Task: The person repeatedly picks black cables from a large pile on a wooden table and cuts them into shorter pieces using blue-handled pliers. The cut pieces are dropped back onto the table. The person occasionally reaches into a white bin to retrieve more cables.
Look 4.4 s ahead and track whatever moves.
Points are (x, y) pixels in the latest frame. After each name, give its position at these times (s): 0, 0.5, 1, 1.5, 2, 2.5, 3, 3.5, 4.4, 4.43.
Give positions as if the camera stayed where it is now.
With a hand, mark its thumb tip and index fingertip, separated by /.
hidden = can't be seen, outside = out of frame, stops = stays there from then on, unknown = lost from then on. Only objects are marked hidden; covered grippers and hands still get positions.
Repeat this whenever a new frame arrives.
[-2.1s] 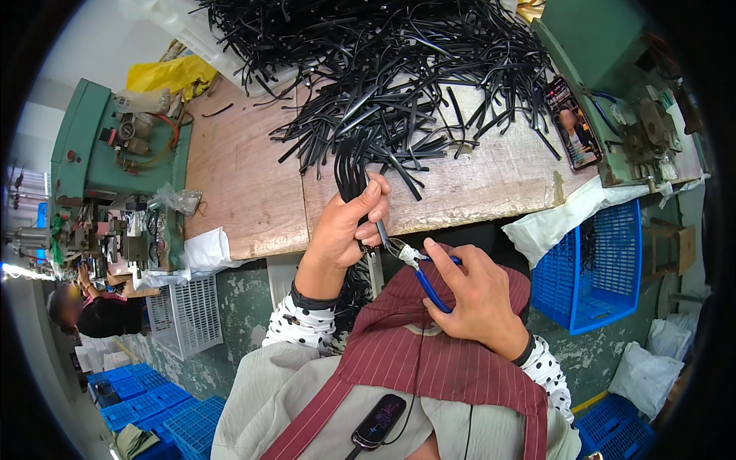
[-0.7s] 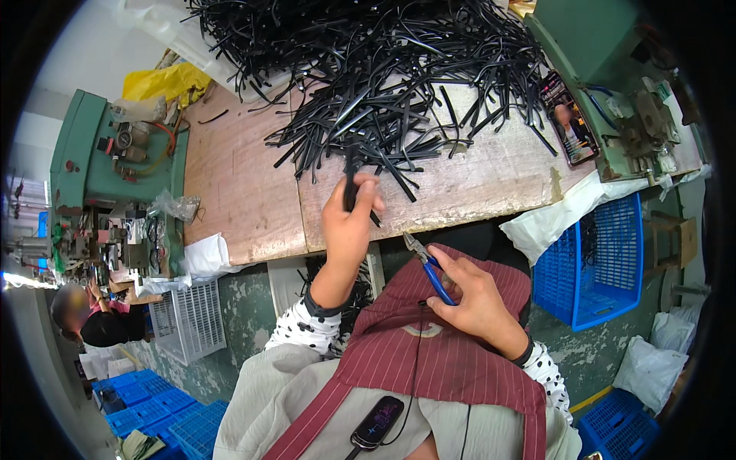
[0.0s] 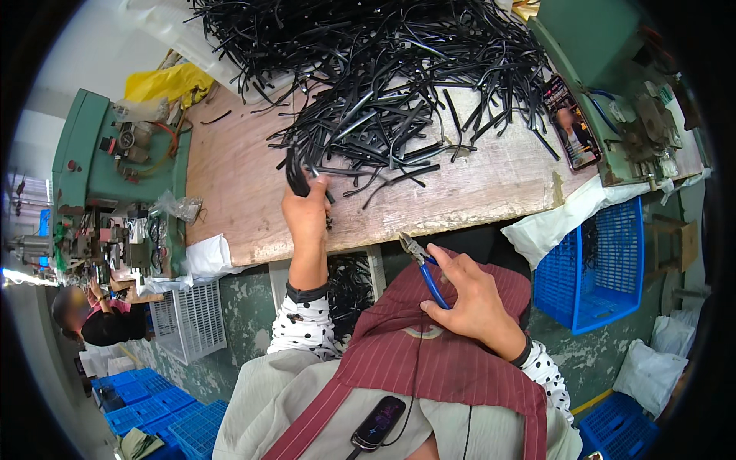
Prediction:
blue-handled pliers: (422, 261) (415, 265) (418, 265) (422, 263) (436, 271) (438, 259) (418, 270) (422, 266) (433, 258) (433, 258)
thick bundle of black cables: (300, 182) (345, 192) (360, 194) (352, 222) (449, 213) (352, 208) (363, 200) (332, 229) (381, 175) (372, 175)
left hand: (321, 177)/(313, 171) (347, 171)/(367, 190) (367, 180)/(383, 201) (373, 218)/(380, 217) (432, 197)/(451, 196) (373, 210)/(376, 210) (353, 178)/(373, 209) (352, 242)/(371, 233) (378, 188)/(367, 167) (376, 187)/(367, 169)
right hand: (425, 305)/(431, 244) (431, 298)/(425, 242) (437, 295)/(429, 242) (427, 309)/(426, 247) (436, 317)/(443, 252) (438, 304)/(445, 240) (440, 300)/(428, 245) (430, 310)/(427, 248) (434, 304)/(441, 242) (434, 304)/(441, 241)

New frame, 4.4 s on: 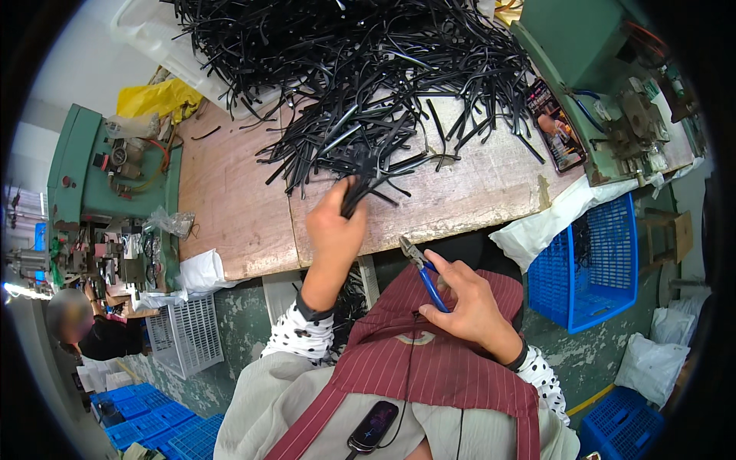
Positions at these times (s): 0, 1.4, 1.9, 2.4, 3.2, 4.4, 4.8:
blue-handled pliers: (422, 267) (410, 273) (414, 270) (420, 274) (411, 279) (418, 270) (423, 268)
thick bundle of black cables: (359, 187) (316, 230) (332, 213) (387, 133) (360, 205) (378, 112) (360, 129)
left hand: (363, 198)/(354, 182) (338, 228)/(355, 229) (354, 206)/(363, 202) (380, 135)/(390, 129) (346, 182)/(367, 217) (392, 122)/(375, 121) (357, 152)/(344, 139)

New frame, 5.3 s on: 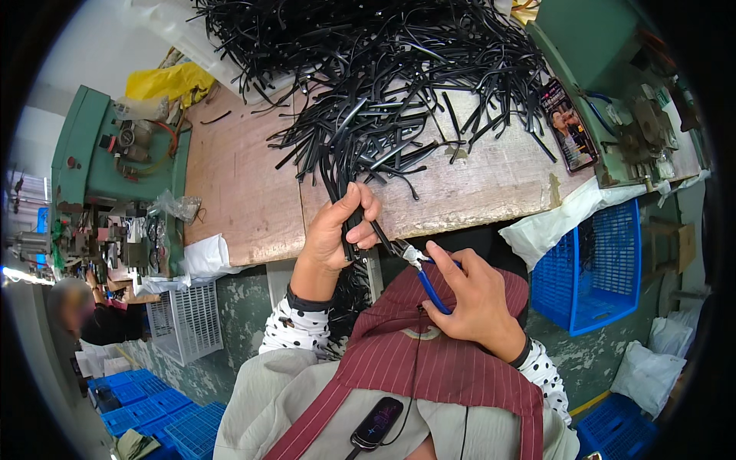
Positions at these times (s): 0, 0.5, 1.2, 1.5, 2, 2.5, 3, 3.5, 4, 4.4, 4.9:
thick bundle of black cables: (342, 195) (343, 197) (349, 196) (314, 214) (331, 197) (396, 137) (344, 193) (346, 193) (342, 243) (374, 173) (349, 188)
left hand: (349, 184)/(364, 198) (342, 174)/(357, 204) (342, 173)/(356, 204) (336, 215)/(351, 221) (356, 184)/(367, 193) (390, 148)/(378, 139) (342, 164)/(358, 189) (341, 183)/(361, 209) (375, 243)/(378, 234) (362, 183)/(372, 160) (358, 194)/(350, 186)

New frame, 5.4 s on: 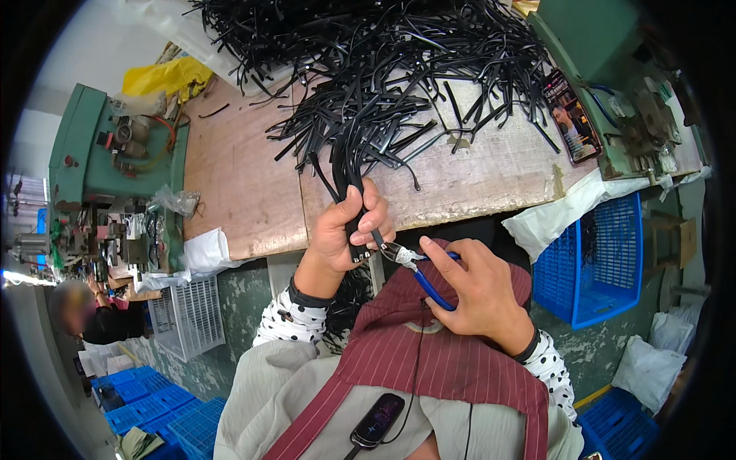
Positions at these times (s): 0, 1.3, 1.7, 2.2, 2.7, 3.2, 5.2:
blue-handled pliers: (415, 264) (421, 260) (425, 258) (422, 258) (417, 272) (426, 263) (460, 256)
thick bundle of black cables: (348, 190) (391, 163) (390, 136) (342, 188) (355, 192) (344, 242) hidden
left hand: (347, 183)/(364, 203) (373, 172)/(389, 150) (378, 146)/(381, 131) (330, 173)/(357, 190) (342, 185)/(363, 214) (364, 253)/(371, 234) outside
right hand: (436, 295)/(426, 240) (429, 302)/(427, 243) (429, 302)/(431, 241) (439, 291)/(432, 235) (440, 296)/(424, 247) (438, 307)/(429, 245) (453, 302)/(470, 246)

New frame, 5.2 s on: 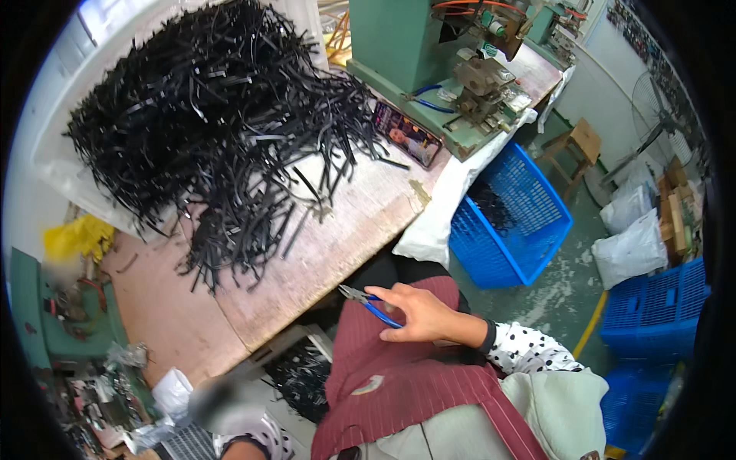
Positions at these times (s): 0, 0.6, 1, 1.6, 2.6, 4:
blue-handled pliers: (366, 300) (366, 296) (366, 297) (367, 281) (362, 286) (330, 322)
small bunch of black cables: hidden hidden hidden hidden (283, 293) (258, 334)
right hand: (384, 336)/(369, 287) (383, 332)/(366, 281) (382, 331)/(364, 280) (374, 310)/(363, 278) (368, 322)/(359, 277) (358, 352)/(324, 305)

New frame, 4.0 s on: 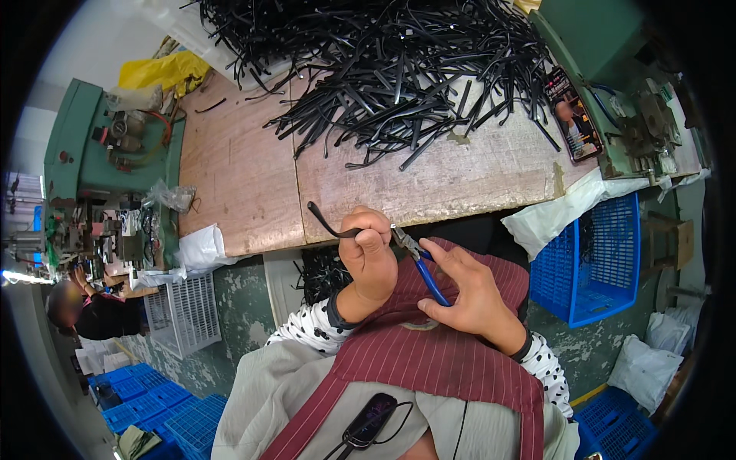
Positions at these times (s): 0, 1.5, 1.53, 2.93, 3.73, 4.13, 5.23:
blue-handled pliers: (419, 258) (435, 255) (439, 254) (423, 252) stops
small bunch of black cables: (342, 235) (397, 126) (398, 125) (348, 198) (347, 207) (353, 200) (368, 182)
left hand: (359, 229)/(381, 222) (395, 126)/(392, 110) (396, 122)/(394, 107) (352, 187)/(378, 197) (360, 199)/(381, 203) (385, 127)/(380, 114) (375, 172)/(395, 193)
right hand: (424, 303)/(425, 239) (432, 299)/(444, 237) (434, 299)/(446, 237) (433, 288)/(434, 233) (427, 298)/(431, 237) (424, 299)/(433, 239) (439, 288)/(438, 233)

